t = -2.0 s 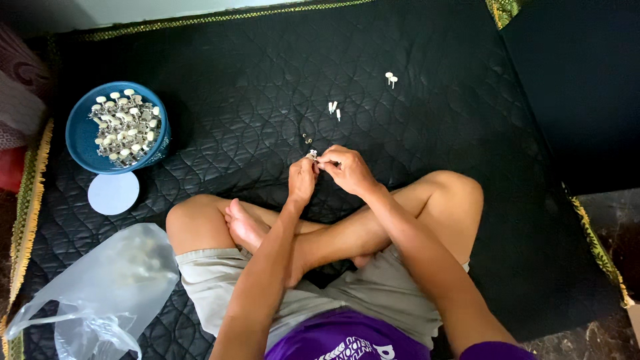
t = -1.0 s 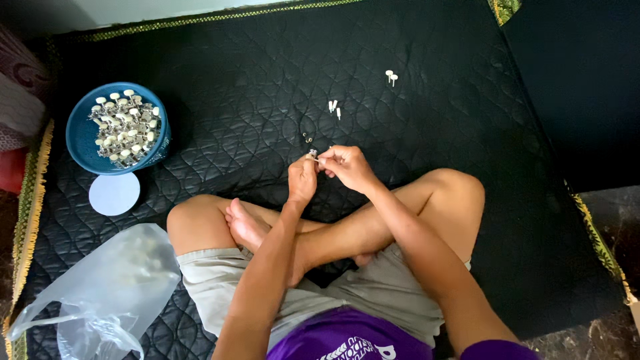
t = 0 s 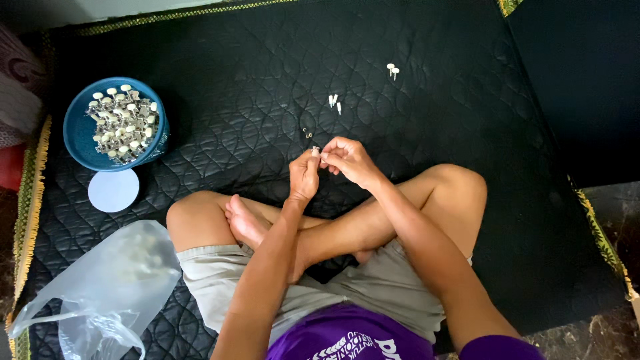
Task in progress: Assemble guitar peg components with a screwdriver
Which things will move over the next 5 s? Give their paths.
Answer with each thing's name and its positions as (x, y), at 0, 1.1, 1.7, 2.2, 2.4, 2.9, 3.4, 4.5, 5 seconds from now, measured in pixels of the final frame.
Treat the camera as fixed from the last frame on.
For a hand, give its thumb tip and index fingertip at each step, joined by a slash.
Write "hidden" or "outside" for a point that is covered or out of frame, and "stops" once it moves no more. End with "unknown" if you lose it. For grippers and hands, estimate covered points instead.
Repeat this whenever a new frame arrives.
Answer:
right hand: (322, 156)/(321, 153) (323, 155)/(326, 170) (319, 159)/(323, 160) (319, 161)/(321, 158) (321, 156)/(326, 163) (321, 158)/(326, 165) (320, 163)/(324, 163) (317, 164)/(319, 156) (320, 155)/(322, 163)

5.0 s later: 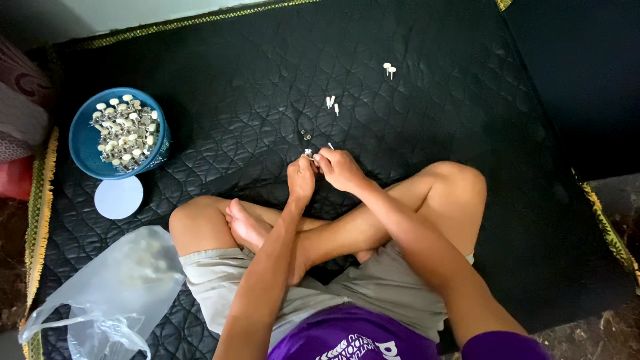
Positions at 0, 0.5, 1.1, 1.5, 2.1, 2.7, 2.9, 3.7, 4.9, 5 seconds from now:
small black-handled screwdriver: (331, 147) (331, 147) (331, 147) hidden hidden (332, 147) (332, 147) (333, 148) (341, 164) (341, 164)
left hand: (304, 157)/(316, 170) (303, 159)/(313, 171) (304, 157)/(317, 171) (304, 158)/(316, 171) (304, 159)/(314, 170) (309, 159)/(317, 170) (307, 158)/(314, 169) (306, 159)/(315, 172) (310, 154)/(316, 153) (311, 153)/(318, 154)
right hand: (318, 157)/(321, 164) (315, 160)/(320, 160) (322, 157)/(322, 166) (320, 161)/(322, 162) (315, 163)/(321, 161) (319, 153)/(321, 170) (316, 162)/(317, 152) (317, 159)/(322, 164) (347, 124)/(343, 119) (348, 125)/(344, 123)

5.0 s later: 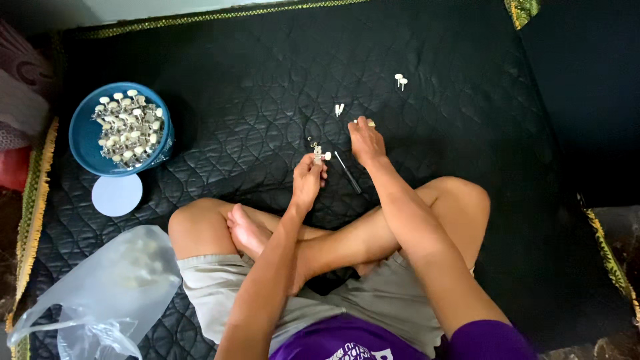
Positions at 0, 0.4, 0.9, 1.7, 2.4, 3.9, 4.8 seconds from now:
metal tuning peg with white knob: (319, 155) (319, 157) (322, 163) (322, 164) (324, 163) (326, 174) (319, 172)
white string post: (355, 121) hidden hidden hidden (323, 195) (323, 201) (318, 202)
left hand: (319, 161)/(325, 162) (317, 162)/(324, 156) (320, 168)/(323, 164) (320, 168)/(325, 167) (323, 170)/(325, 163) (328, 178)/(330, 174) (317, 181)/(323, 177)
right hand: (357, 135)/(353, 132) (357, 145)/(360, 143) (329, 163)/(323, 155) (327, 165)/(321, 157) (325, 165)/(321, 158) (325, 168)/(323, 170) (319, 143)/(314, 141)

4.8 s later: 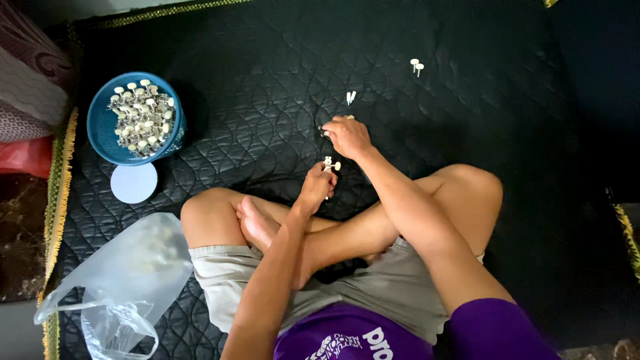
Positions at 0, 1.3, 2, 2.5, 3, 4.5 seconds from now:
left hand: (328, 173)/(334, 169) (327, 157)/(335, 157) (326, 158)/(327, 150) stops
right hand: (329, 135)/(325, 132) (332, 146)/(331, 146) stops

